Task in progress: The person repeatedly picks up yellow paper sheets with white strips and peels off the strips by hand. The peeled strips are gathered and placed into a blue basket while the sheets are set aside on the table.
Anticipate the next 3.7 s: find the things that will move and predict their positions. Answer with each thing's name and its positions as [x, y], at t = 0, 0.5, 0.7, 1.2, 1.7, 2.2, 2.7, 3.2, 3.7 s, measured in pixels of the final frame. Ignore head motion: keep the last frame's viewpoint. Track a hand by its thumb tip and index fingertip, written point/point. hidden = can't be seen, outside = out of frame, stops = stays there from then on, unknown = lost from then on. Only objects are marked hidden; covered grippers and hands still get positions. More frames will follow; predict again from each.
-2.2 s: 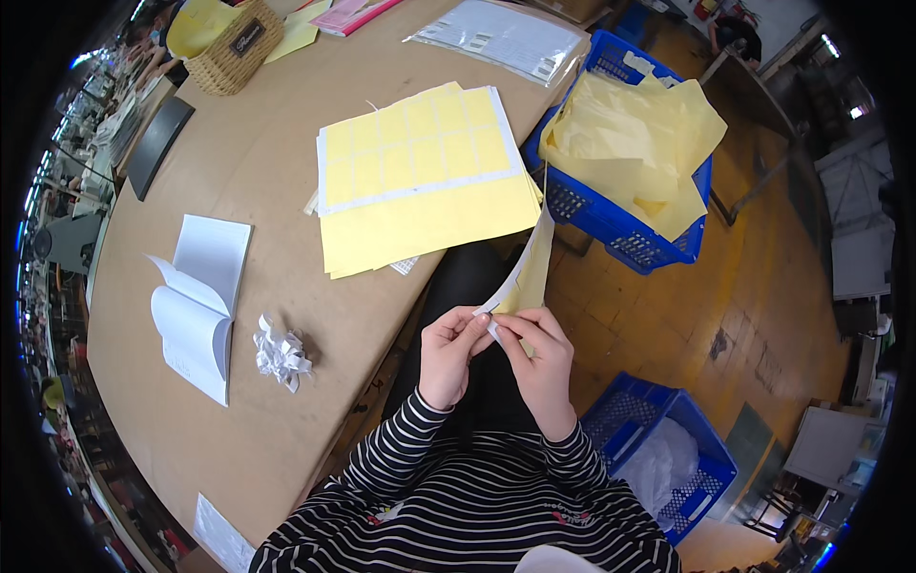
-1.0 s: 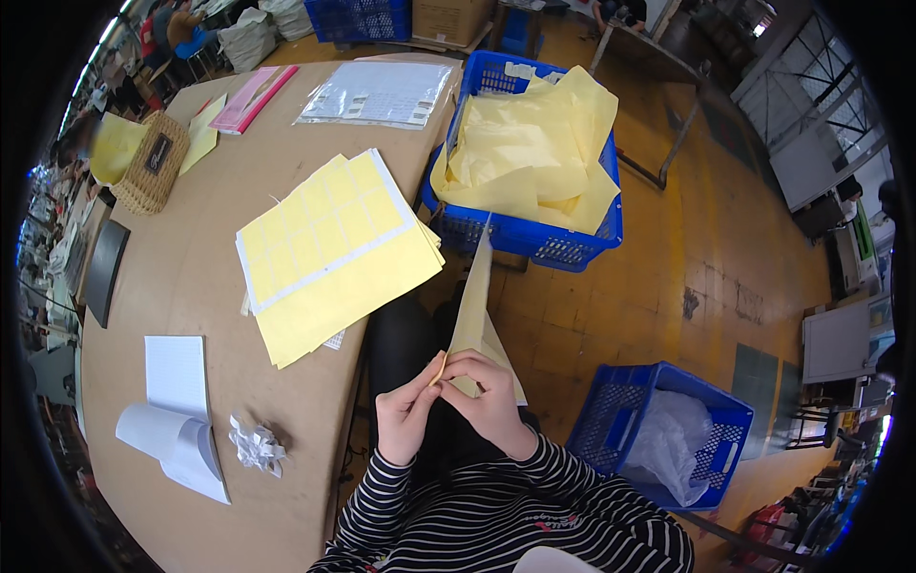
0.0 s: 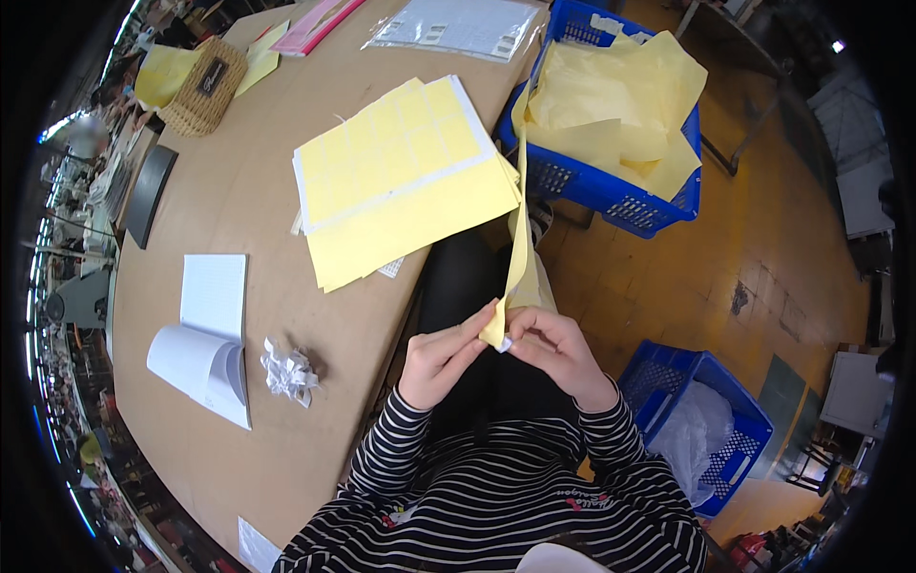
yellow backing sheet: [524, 272] [518, 278] [522, 270] [508, 284] [496, 282] [509, 272] [529, 303] [526, 316] [533, 334]
white sticker border strips: [505, 344] [489, 321] [488, 312] [511, 298] [604, 288] [556, 267] [547, 293] [554, 303] [604, 267]
left hand: [479, 344]/[486, 310] [460, 318]/[467, 303] [466, 323]/[471, 305] [435, 315]/[443, 304] [411, 311]/[421, 301] [418, 315]/[426, 311] [479, 380]/[502, 362] [529, 329]/[506, 262] [505, 313]/[504, 294]
right hand: [512, 345]/[512, 344] [498, 325]/[505, 317] [499, 313]/[508, 309] [536, 301]/[540, 299] [676, 289]/[668, 278] [621, 269]/[625, 239] [555, 251]/[554, 245] [567, 305]/[562, 302] [626, 259]/[616, 242]

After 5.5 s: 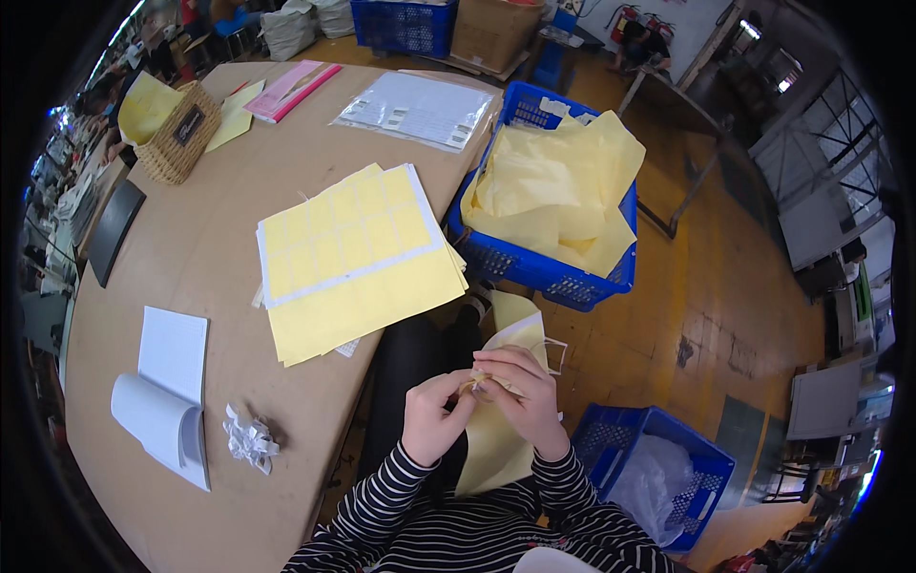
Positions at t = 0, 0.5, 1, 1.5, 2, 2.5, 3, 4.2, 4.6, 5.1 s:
yellow backing sheet: [501, 408] [502, 410] [445, 386] [476, 398] [516, 399] [498, 368] [476, 406] [467, 381] [467, 394] [475, 382]
white sticker border strips: [515, 351] [514, 352] [600, 371] [595, 379] [550, 277] [471, 367] [523, 360] [518, 382] [517, 390] [515, 376]
left hand: [469, 392]/[475, 376] [474, 387]/[483, 373] [357, 354]/[362, 346] [324, 360]/[326, 346] [399, 458]/[395, 468] [479, 404]/[438, 345] [445, 407]/[459, 376] [451, 425]/[413, 356] [443, 430]/[415, 356] [438, 407]/[437, 389]
right hand: [488, 387]/[487, 363] [493, 382]/[486, 372] [679, 355]/[681, 346] [683, 358]/[697, 316] [551, 260]/[542, 247] [468, 363]/[471, 334] [547, 322]/[545, 303] [454, 412]/[450, 403] [475, 401]/[478, 396] [458, 411]/[455, 394]

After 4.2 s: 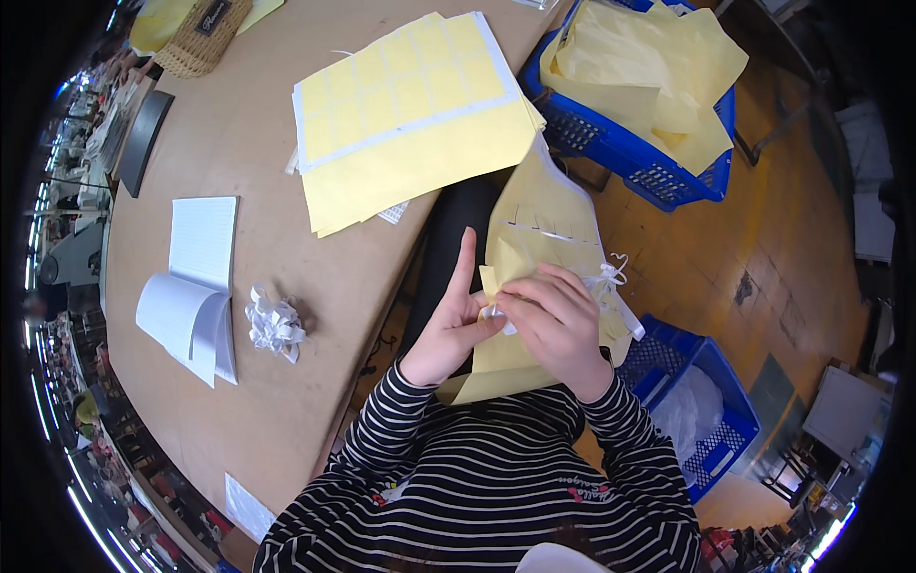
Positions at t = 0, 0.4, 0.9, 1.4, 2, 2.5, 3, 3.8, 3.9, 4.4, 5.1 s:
yellow backing sheet: [532, 272] [530, 288] [541, 275] [526, 283] [525, 284] [528, 276] [525, 303] [527, 336] [516, 337] [526, 336] [524, 341]
white sticker border strips: [594, 284] [591, 294] [590, 275] [576, 284] [586, 281] [587, 278] [603, 289] [543, 308] [527, 306] [521, 293] [520, 305]
left hand: [506, 324]/[470, 234] [495, 329]/[472, 235] [493, 300]/[494, 278] [504, 331]/[502, 298] [496, 303]/[498, 290] [491, 296]/[497, 289] [464, 312]/[469, 305] [484, 316]/[478, 267] [491, 300]/[481, 255] [483, 308]/[483, 270] [484, 295]/[490, 280]
right hand: [512, 309]/[508, 298] [539, 298]/[544, 293] [516, 308]/[516, 287] [524, 307]/[525, 292] [515, 313]/[521, 305] [518, 309]/[523, 301] [635, 284]/[638, 260] [522, 305]/[512, 284] [507, 306]/[499, 287] [512, 307]/[505, 277] [509, 309]/[506, 280]

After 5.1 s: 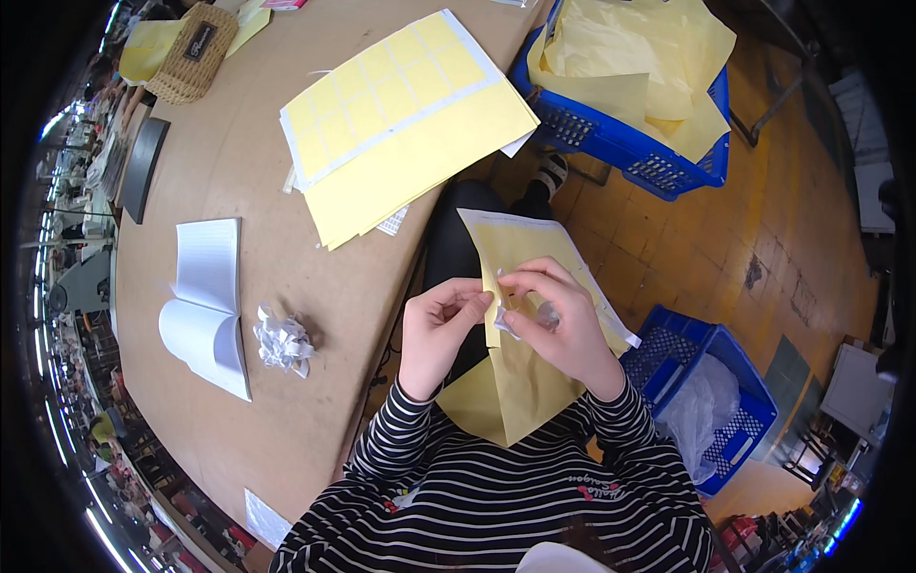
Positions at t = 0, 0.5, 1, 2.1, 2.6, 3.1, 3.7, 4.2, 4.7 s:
white sticker border strips: [522, 308] [523, 314] [522, 318] [552, 298] [525, 317] [581, 286] [595, 289] [544, 269] [545, 281]
left hand: [487, 300]/[492, 285] [499, 314]/[505, 300] [493, 310]/[496, 297] [512, 313]/[512, 304] [509, 317]/[513, 303] [509, 334]/[515, 312] [490, 282]/[498, 278] [510, 304]/[517, 286] [513, 292]/[501, 300]
right hand: [512, 312]/[507, 284] [520, 306]/[521, 300] [531, 313]/[525, 292] [555, 287]/[546, 281] [533, 313]/[529, 286] [588, 266]/[572, 272] [612, 265]/[607, 271] [553, 282]/[559, 238] [570, 291]/[566, 279]

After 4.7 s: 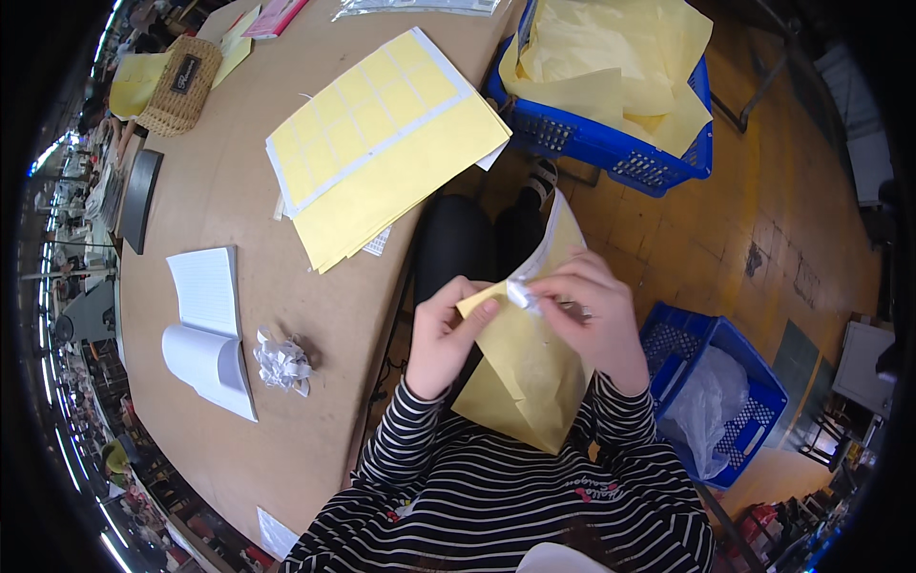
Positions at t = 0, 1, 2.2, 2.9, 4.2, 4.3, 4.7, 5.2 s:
yellow backing sheet: [530, 344] [488, 257] [439, 279] [440, 354] [476, 258] [476, 255] [466, 273] [432, 267]
white sticker border strips: [525, 291] [679, 253] [707, 292] [558, 248] [690, 201] [719, 196] [775, 247] [571, 323]
left hand: [495, 304]/[484, 313] [335, 273]/[342, 267] [262, 269]/[261, 263] [342, 283]/[386, 289] [380, 281]/[375, 231] [360, 275]/[351, 227] [337, 271]/[311, 230] [362, 259]/[346, 237]
right hand: [551, 298]/[546, 288] [785, 290]/[783, 273] [814, 340]/[814, 304] [483, 305]/[467, 291] [727, 190]/[726, 182] [758, 207]/[756, 198] [803, 266]/[808, 262] [611, 300]/[619, 286]

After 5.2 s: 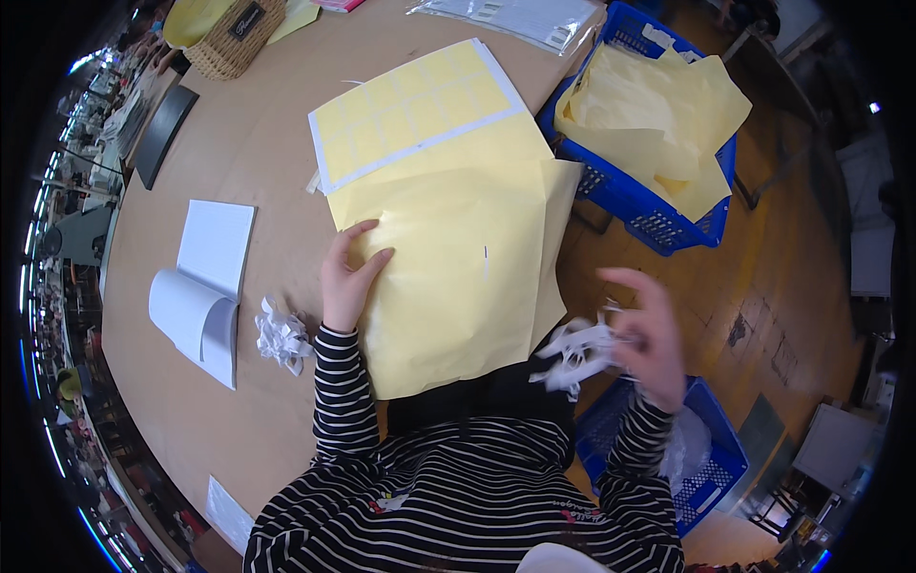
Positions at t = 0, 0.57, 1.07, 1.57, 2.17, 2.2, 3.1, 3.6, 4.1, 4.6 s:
yellow backing sheet: [455, 275] [447, 276] [451, 275] [599, 213] [658, 119] stops
white sticker border strips: [580, 352] [508, 311] [513, 314] [683, 349] [653, 355] [656, 348] [278, 318] [283, 321] [266, 332] [266, 332]
left hand: [388, 252]/[376, 227] [388, 254]/[381, 233] [387, 259]/[379, 234] [531, 214]/[558, 161] [642, 207]/[642, 184] [642, 234]/[645, 211] [298, 307]/[277, 283] [324, 323]/[248, 305] [253, 341]/[217, 321] [403, 218]/[396, 190]
right hand: [620, 339]/[629, 327] [501, 287]/[499, 257] [503, 291]/[500, 277] [721, 352]/[724, 355] [691, 355]/[696, 348] [694, 351]/[698, 341] [435, 378]/[417, 348] [452, 334]/[441, 307] [456, 268]/[448, 240] [549, 290]/[560, 289]

